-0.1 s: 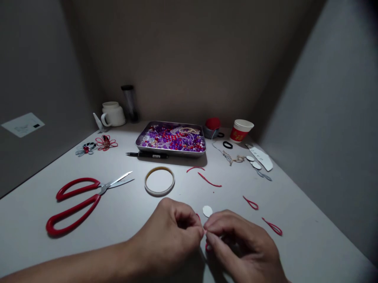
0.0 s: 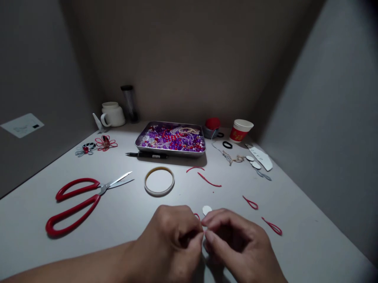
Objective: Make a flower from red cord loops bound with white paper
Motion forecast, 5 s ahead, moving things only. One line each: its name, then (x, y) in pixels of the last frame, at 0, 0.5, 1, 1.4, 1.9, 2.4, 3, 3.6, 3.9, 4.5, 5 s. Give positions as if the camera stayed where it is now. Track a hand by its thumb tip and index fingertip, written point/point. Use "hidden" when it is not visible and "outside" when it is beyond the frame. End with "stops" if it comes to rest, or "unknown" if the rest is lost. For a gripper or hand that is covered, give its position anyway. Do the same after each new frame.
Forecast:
red cord loop: (206, 229) (210, 224) (205, 226) (201, 225) (208, 228) (210, 230) (211, 229) (217, 200) stops
red cord piece: (209, 182) (209, 182) (209, 182) (209, 182) (209, 182) (209, 182) (209, 182) (209, 182) (209, 182) (194, 205) (188, 193)
left hand: (198, 234)/(201, 248) (208, 228)/(201, 232) (213, 230)/(200, 239) (195, 233)/(200, 245) (202, 237)/(209, 247) (210, 231)/(211, 248) (213, 211)/(212, 252) (186, 192)/(191, 214) (186, 192)/(191, 215) (195, 203)/(193, 222) (187, 186)/(185, 199)
right hand: (204, 231)/(209, 231) (208, 223)/(229, 223) (211, 232)/(224, 234) (210, 222)/(212, 211) (207, 221)/(214, 243) (215, 214)/(223, 246) (212, 217)/(205, 221) (228, 195)/(221, 192) (227, 181)/(224, 182) (207, 208)/(200, 211) (199, 206)/(194, 215)

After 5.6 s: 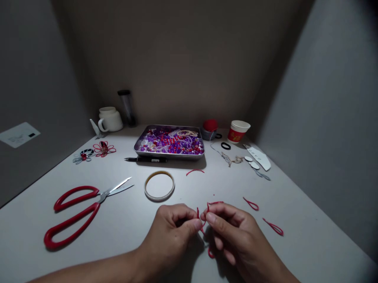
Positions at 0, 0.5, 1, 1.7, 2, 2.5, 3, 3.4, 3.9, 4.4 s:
white tape roll: (159, 186) (159, 186) (159, 186) (159, 186) (159, 186) (159, 186) (159, 186) (159, 186) (159, 186) (190, 193)
left hand: (202, 220)/(201, 236) (205, 228)/(214, 246) (204, 228)/(211, 244) (202, 231)/(203, 246) (202, 232)/(198, 247) (203, 228)/(213, 229) (188, 220)/(193, 229) (193, 232)/(200, 237) (172, 205)/(181, 205) (183, 206)/(183, 213)
right hand: (202, 211)/(203, 219) (199, 214)/(198, 219) (200, 213)/(200, 225) (200, 216)/(202, 229) (198, 219)/(199, 229) (201, 228)/(208, 239) (204, 212)/(200, 220) (196, 223)/(199, 233) (204, 217)/(208, 228) (213, 219)/(206, 221)

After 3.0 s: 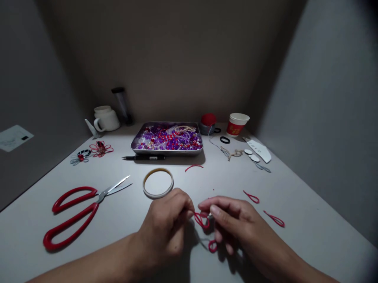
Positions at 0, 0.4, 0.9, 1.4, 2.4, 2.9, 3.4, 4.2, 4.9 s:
red cord piece: (201, 215) (199, 222) (206, 214) (204, 215) (195, 230) (203, 209) (205, 216) (211, 208) (209, 236)
white tape roll: (158, 183) (158, 183) (158, 183) (189, 189) (182, 189) (187, 197) (189, 199) (158, 183) (158, 183)
white paper tape strip: hidden hidden hidden hidden hidden hidden (198, 216) (203, 217) (201, 238)
left hand: (187, 217)/(191, 225) (192, 228)/(199, 233) (170, 202)/(179, 201) (181, 203)/(181, 210) (188, 205)/(190, 213) (193, 216)/(194, 230) (192, 214)/(196, 231) (188, 199)/(183, 213) (188, 240)/(196, 251)
right hand: (202, 208)/(199, 216) (194, 219)/(198, 229) (202, 213)/(207, 224) (212, 215)/(205, 217) (206, 229)/(199, 231) (202, 206)/(202, 215) (203, 209)/(204, 219) (209, 205)/(210, 212) (208, 233)/(208, 241)

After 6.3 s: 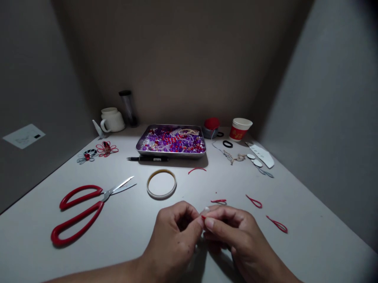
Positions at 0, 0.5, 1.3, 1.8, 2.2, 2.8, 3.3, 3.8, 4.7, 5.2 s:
red cord piece: (203, 219) (207, 219) (207, 237) (206, 240) (206, 236) (211, 229) (208, 230) (206, 232) (203, 227) (202, 226)
white paper tape strip: (204, 212) (209, 212) (207, 231) (206, 233) (206, 230) (205, 227) (208, 226) (206, 228) (202, 225) (203, 223)
left hand: (204, 218)/(199, 230) (207, 221)/(202, 232) (205, 236)/(202, 239) (200, 242)/(202, 250) (202, 238)/(202, 240) (201, 233)/(199, 236) (205, 231)/(204, 237) (202, 233)/(200, 239) (205, 226)/(201, 238) (204, 225)/(199, 239)
right hand: (203, 219)/(204, 227) (208, 221)/(214, 227) (212, 242)/(210, 243) (210, 245)/(210, 245) (213, 245)/(213, 241) (211, 225)/(209, 220) (212, 234)/(211, 236) (211, 233)/(209, 236) (215, 230)/(205, 229) (214, 232)/(204, 232)

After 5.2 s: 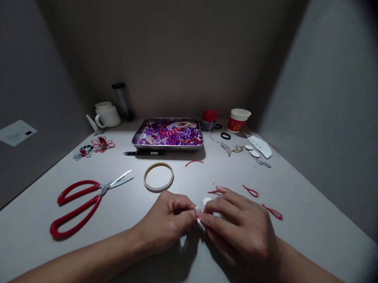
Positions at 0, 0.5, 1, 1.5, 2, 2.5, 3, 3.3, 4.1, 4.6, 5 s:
red cord piece: (198, 217) (198, 216) (199, 217) (200, 216) (202, 215) (206, 220) (209, 216) (201, 220) (204, 228) (192, 201) (198, 206)
left hand: (200, 216)/(195, 230) (199, 218)/(198, 236) (198, 216)/(194, 233) (196, 223)/(203, 237) (193, 216)/(193, 231) (197, 220)/(193, 230) (199, 217)/(196, 228) (193, 215)/(194, 221) (195, 220)/(194, 224) (186, 207)/(192, 211) (189, 224)/(199, 218)
right hand: (210, 223)/(200, 222) (208, 219)/(201, 221) (206, 216)/(205, 223) (204, 218)/(203, 224) (203, 210)/(201, 206) (205, 221)/(202, 228) (200, 215)/(203, 223) (200, 217)/(201, 220) (198, 212)/(202, 222) (202, 203)/(203, 219) (201, 215)/(201, 222)

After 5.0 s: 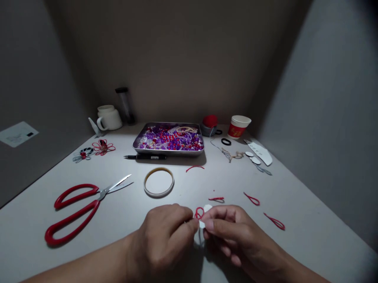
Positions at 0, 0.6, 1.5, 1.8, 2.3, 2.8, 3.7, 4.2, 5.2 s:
red cord piece: (200, 213) (196, 212) (203, 213) (203, 213) (204, 211) (203, 211) (202, 208) (203, 218) (208, 229)
white paper tape strip: (201, 225) (200, 224) (200, 228) (200, 228) (201, 224) (200, 225) (204, 221) (203, 234) (212, 237)
left hand: (190, 232)/(200, 226) (191, 238)/(201, 230) (198, 227)/(202, 240) (197, 228)/(201, 239) (198, 224)/(201, 234) (199, 227)/(200, 236) (187, 217)/(187, 219) (198, 226)/(194, 230) (208, 225)/(203, 232)
right hand: (202, 223)/(202, 230) (202, 226)/(205, 234) (205, 229)/(202, 238) (205, 229)/(203, 238) (204, 227)/(202, 233) (204, 231)/(203, 236) (206, 221)/(210, 226) (208, 241)/(213, 245) (218, 243)/(217, 242)

